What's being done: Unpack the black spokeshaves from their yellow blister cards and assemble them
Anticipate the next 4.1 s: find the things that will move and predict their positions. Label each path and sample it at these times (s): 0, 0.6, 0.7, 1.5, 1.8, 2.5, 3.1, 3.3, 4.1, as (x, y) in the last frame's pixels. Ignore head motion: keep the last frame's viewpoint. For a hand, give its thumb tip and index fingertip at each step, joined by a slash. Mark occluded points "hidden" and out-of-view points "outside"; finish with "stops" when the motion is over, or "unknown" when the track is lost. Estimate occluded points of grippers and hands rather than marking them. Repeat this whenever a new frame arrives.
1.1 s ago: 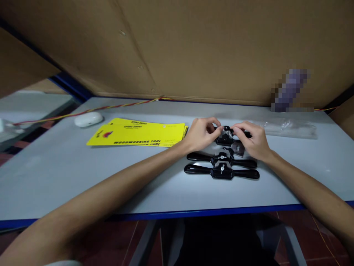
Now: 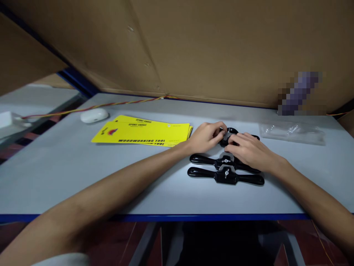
left hand: (223, 133)/(224, 134) (226, 136)/(228, 133) (227, 141)/(230, 132) (228, 142)/(231, 135) (228, 142)/(230, 134) (227, 142)/(230, 133) (227, 142)/(230, 134) (225, 143)/(229, 135) (226, 147)/(230, 135)
right hand: (232, 148)/(227, 153) (239, 135)/(236, 132) (239, 134)/(234, 131) (236, 140)/(232, 141) (236, 142)/(234, 144) (233, 141)/(235, 145) (231, 145)/(233, 148) (230, 145)/(226, 140) (231, 144)/(230, 144)

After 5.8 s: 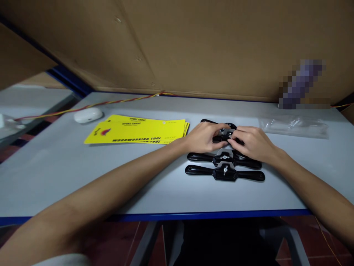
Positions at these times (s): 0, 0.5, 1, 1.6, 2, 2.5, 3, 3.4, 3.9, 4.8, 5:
left hand: (226, 142)/(230, 129) (226, 142)/(230, 129) (226, 143)/(230, 129) (226, 142)/(229, 129) (226, 142)/(230, 130) (227, 142)/(229, 129) (225, 140)/(230, 129) (225, 143)/(228, 130) (226, 143)/(225, 135) stops
right hand: (231, 139)/(234, 144) (235, 138)/(227, 133) (234, 137)/(234, 139) (233, 136)/(234, 141) (230, 140)/(231, 145) (233, 138)/(231, 136) (231, 141)/(231, 146) (240, 137)/(229, 135) (236, 135)/(228, 135) (235, 137)/(232, 136) (236, 136)/(232, 136)

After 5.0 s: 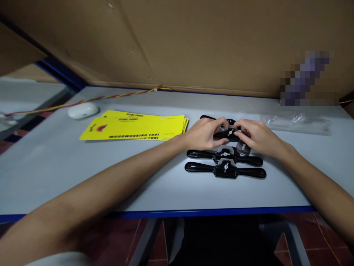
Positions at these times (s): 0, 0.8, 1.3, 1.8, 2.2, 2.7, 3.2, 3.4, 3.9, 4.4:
right hand: (236, 133)/(233, 132) (237, 132)/(230, 131) (237, 131)/(230, 134) (230, 133)/(231, 136) (237, 134)/(225, 131) (230, 134)/(232, 135) stops

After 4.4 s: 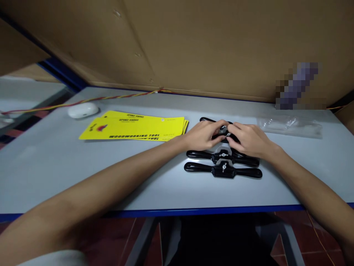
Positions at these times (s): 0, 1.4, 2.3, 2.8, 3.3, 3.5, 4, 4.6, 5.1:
square grey steel blade: (240, 150) (240, 150) (240, 150) (240, 148) (242, 146) (243, 128) (246, 129) (224, 134) (224, 134)
left hand: (222, 137)/(227, 128) (224, 137)/(229, 129) (224, 138)/(229, 129) (223, 135)/(227, 129) (227, 139)/(227, 129) (227, 140)/(226, 130) (225, 140)/(227, 132) (223, 139)/(224, 138) (223, 139)/(227, 136)
right hand: (229, 136)/(228, 135) (232, 136)/(223, 136) (238, 145)/(235, 142) (242, 153)/(241, 146) (246, 149)/(244, 146) (246, 130)/(244, 131) (247, 121)/(246, 122) (229, 141)/(230, 142) (238, 134)/(225, 141)

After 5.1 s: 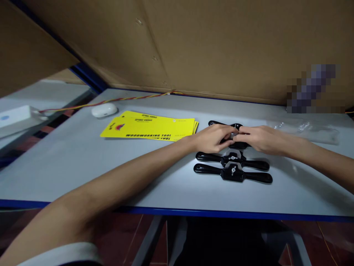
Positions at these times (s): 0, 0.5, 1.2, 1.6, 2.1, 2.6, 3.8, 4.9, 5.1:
right hand: (247, 136)/(233, 143) (241, 135)/(234, 140) (240, 143)/(236, 141) (240, 138)/(235, 140) (241, 145)/(234, 148) (240, 139)/(239, 139) (234, 143)/(242, 140) (237, 143)/(232, 141) (237, 142)/(231, 141)

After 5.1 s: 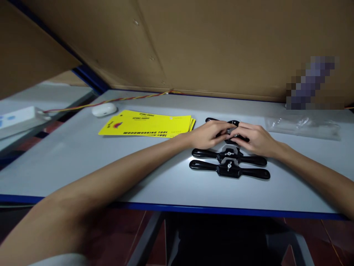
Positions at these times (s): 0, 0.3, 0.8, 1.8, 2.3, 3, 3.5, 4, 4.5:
right hand: (234, 138)/(229, 138) (234, 137)/(231, 140) (243, 131)/(233, 134) (241, 136)/(235, 136) (239, 140)/(228, 136) (236, 135)/(239, 137) (234, 141)/(240, 144) (239, 139)/(233, 133) (236, 139)/(233, 135)

